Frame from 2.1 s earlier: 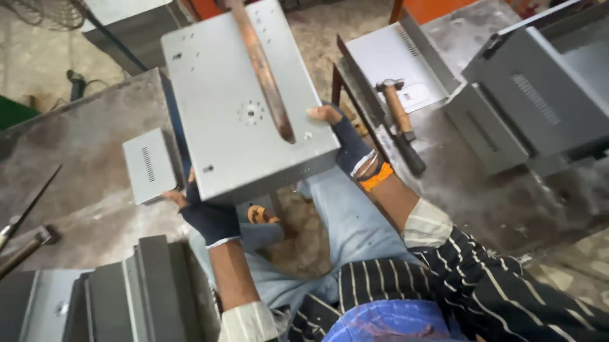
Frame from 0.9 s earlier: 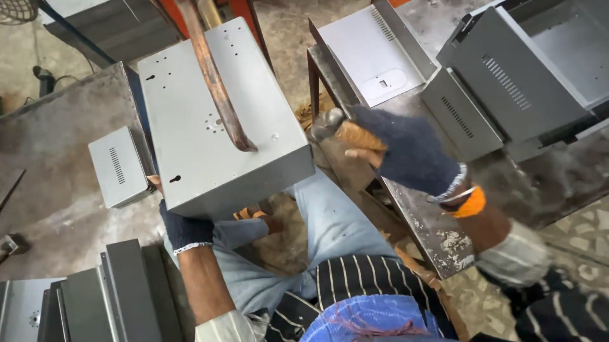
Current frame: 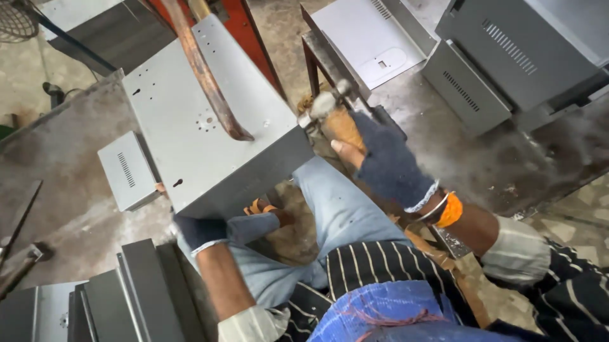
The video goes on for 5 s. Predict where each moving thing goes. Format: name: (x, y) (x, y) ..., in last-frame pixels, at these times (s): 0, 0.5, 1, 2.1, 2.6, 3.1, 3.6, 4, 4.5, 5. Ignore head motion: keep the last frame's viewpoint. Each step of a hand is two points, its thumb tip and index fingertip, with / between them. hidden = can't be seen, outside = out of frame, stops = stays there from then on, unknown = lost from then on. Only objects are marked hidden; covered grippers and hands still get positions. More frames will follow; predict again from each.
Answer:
grey sheet-metal enclosure with vented ends: (213, 122) (212, 123) (208, 127) (202, 122) (267, 95) (246, 123) (282, 95) (298, 84) (309, 86) (313, 85)
wooden-handled ball-peen hammer: (344, 129) (360, 118) (343, 141) (363, 76) (357, 78) stops
left hand: (161, 194)/(190, 174) (174, 194)/(190, 173) (158, 198)/(180, 169) (148, 192)/(172, 173) (188, 132)/(205, 136) (207, 147)/(178, 148) (236, 137)/(202, 111) (248, 148)/(216, 114) (252, 148)/(225, 113) (258, 151)/(235, 119)
right hand: (345, 136)/(348, 103) (343, 125)/(343, 124) (330, 149)/(333, 161) (362, 86)/(364, 77) (319, 74)/(315, 79) (291, 104)/(297, 75) (237, 79)/(262, 88) (243, 82)/(275, 89) (256, 83)/(285, 91) (262, 88)/(287, 93)

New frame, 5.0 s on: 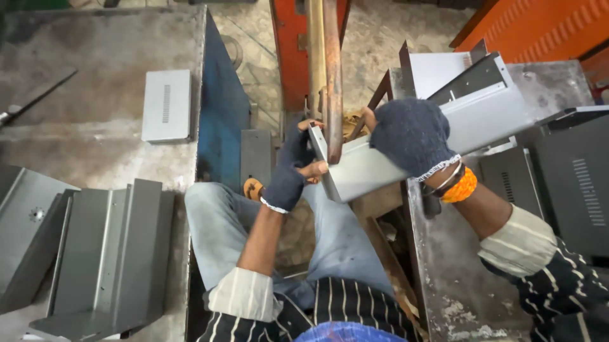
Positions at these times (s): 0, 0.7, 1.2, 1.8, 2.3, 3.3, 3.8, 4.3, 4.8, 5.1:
grey sheet-metal enclosure with vented ends: (414, 138) (400, 121) (367, 194) (331, 210) (236, 116) (233, 113) (233, 117) (234, 114) (236, 117) (231, 110)
left hand: (329, 168)/(319, 125) (306, 133)/(306, 107) (228, 175)/(262, 161) (269, 166)/(276, 183) (302, 109)/(281, 119) (296, 103)/(276, 114) (296, 107)/(277, 117) (300, 104)/(280, 115) (302, 105)/(284, 116) (302, 101)/(283, 109)
right hand: (365, 115)/(384, 130) (361, 106)/(373, 108) (363, 154)/(378, 176) (431, 182)/(405, 163) (328, 174)/(347, 118) (323, 165)/(339, 116) (321, 166)/(339, 119) (323, 164)/(338, 119) (326, 167)/(342, 122) (344, 141)/(338, 106)

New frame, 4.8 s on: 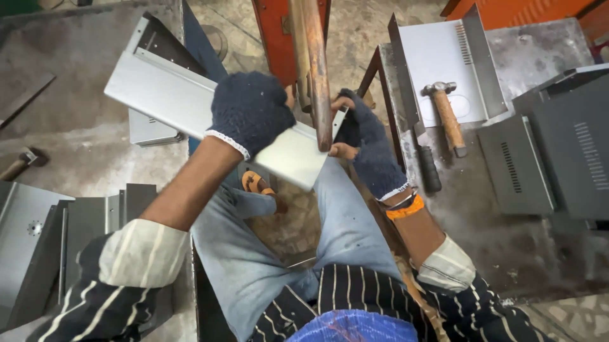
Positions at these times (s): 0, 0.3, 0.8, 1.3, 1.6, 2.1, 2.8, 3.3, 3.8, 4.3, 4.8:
grey sheet-metal enclosure with vented ends: (224, 109) (218, 102) (228, 91) (233, 101) (233, 136) (253, 211) (259, 204) (264, 203) (268, 205) (289, 197) (350, 209)
wooden-handled ball-peen hammer: (447, 116) (447, 116) (447, 116) (447, 116) (447, 116) (447, 116) (444, 111) (426, 253) (415, 256) (437, 101) (432, 115)
left hand: (292, 90)/(274, 104) (291, 86)/(272, 96) (295, 77)/(280, 80) (292, 104)/(282, 101) (297, 119)/(277, 129) (299, 168)/(280, 190) (304, 161)/(292, 182) (303, 159)/(293, 180) (304, 160)/(296, 180) (286, 163)/(280, 180) (310, 168)/(309, 187)
right hand: (323, 152)/(335, 104) (338, 124)/(329, 88) (382, 80)/(335, 69) (369, 109)/(348, 90) (338, 163)/(353, 110) (360, 186)/(357, 143) (437, 127)/(449, 125) (425, 228)/(410, 222) (408, 231)/(394, 232) (428, 103)/(436, 98) (423, 154)/(425, 127)

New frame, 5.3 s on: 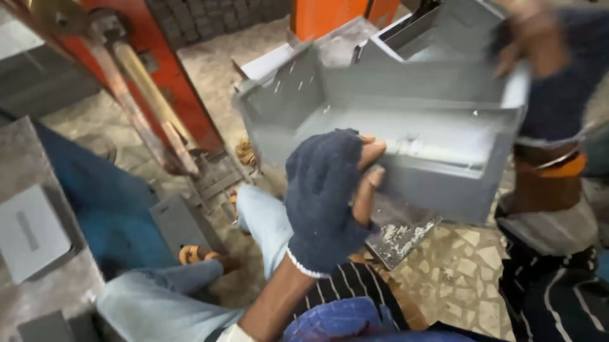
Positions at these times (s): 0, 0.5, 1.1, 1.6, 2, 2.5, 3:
grey sheet-metal enclosure with vented ends: (385, 123) (463, 25) (481, 29) hidden hidden hidden hidden
grey folded sheet-metal chassis: outside outside outside outside outside outside (247, 110)
left hand: (373, 156)/(368, 140) (371, 136)/(368, 146) (336, 148)/(338, 154) (121, 274)/(108, 279) outside outside (268, 185)/(268, 184)
right hand: (513, 44)/(495, 70) outside (473, 57)/(472, 63) (176, 271)/(164, 257) (139, 321)/(121, 309) (122, 337)/(83, 289) (293, 167)/(288, 167)

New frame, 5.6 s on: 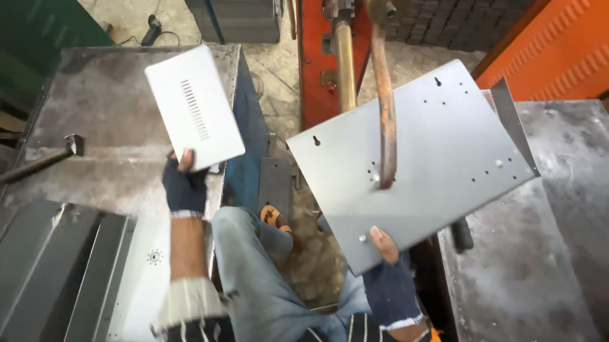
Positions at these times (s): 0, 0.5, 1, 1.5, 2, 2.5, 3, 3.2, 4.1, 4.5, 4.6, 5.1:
grey folded sheet-metal chassis: (409, 161) (403, 169) (403, 169) (398, 162) (416, 142) (421, 117) (421, 107) (425, 113) (399, 153) (394, 155) (401, 154) (408, 129)
small grey vented end panel: (195, 108) (254, 216) (304, 223) (310, 210) (334, 185) (344, 143) (344, 132) (345, 133) (360, 237) (395, 257) (404, 255) (412, 224)
left hand: (188, 151)/(186, 141) (276, 219)/(294, 212) (292, 222)/(313, 225) (300, 211)/(323, 194) (359, 234)/(312, 172) (370, 208)/(325, 140) (367, 193)/(326, 129) (366, 200)/(328, 133) (284, 204)/(285, 182) (318, 223)/(323, 190) (325, 220)/(333, 193) (340, 193)/(348, 176)
right hand: (365, 260)/(373, 235) (365, 267)/(365, 245) (367, 265)/(367, 242) (371, 242)/(370, 227) (390, 202)/(376, 198) (390, 196)/(385, 186) (380, 182)/(385, 158) (391, 167)/(381, 160) (418, 231)/(410, 218) (453, 201)/(442, 188) (457, 193)/(448, 174) (464, 166)/(456, 158)

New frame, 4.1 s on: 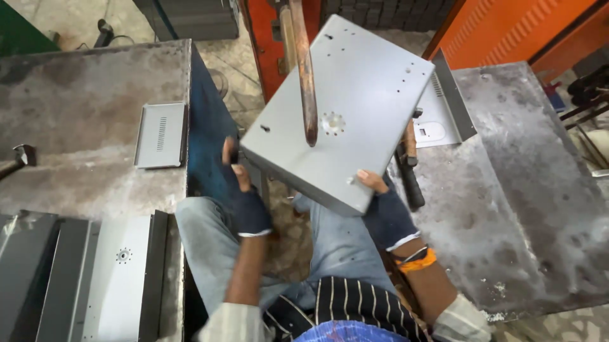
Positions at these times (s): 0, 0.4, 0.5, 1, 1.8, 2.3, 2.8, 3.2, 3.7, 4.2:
grey folded sheet-metal chassis: (341, 114) (329, 110) (334, 108) (340, 87) (345, 80) (351, 75) (353, 73) (355, 76) (343, 75) (307, 74)
small grey vented end panel: (300, 182) (326, 189) (332, 185) (340, 163) (345, 157) (351, 153) (361, 148) (363, 152) (346, 153) (304, 154)
left hand: (235, 167)/(237, 150) (261, 175)/(267, 148) (267, 171)/(277, 150) (281, 147)/(290, 134) (279, 142)/(290, 132) (285, 139)/(295, 131) (304, 143)/(299, 121) (308, 154)/(300, 133) (286, 155)/(270, 127) (251, 149)/(244, 133)
right hand: (364, 183)/(357, 173) (388, 148)/(381, 141) (390, 141)/(384, 127) (397, 119)/(392, 114) (402, 116)/(391, 113) (409, 118)/(392, 112) (415, 101)/(395, 99) (416, 105)/(397, 105) (401, 112)/(392, 108) (368, 115)/(359, 114)

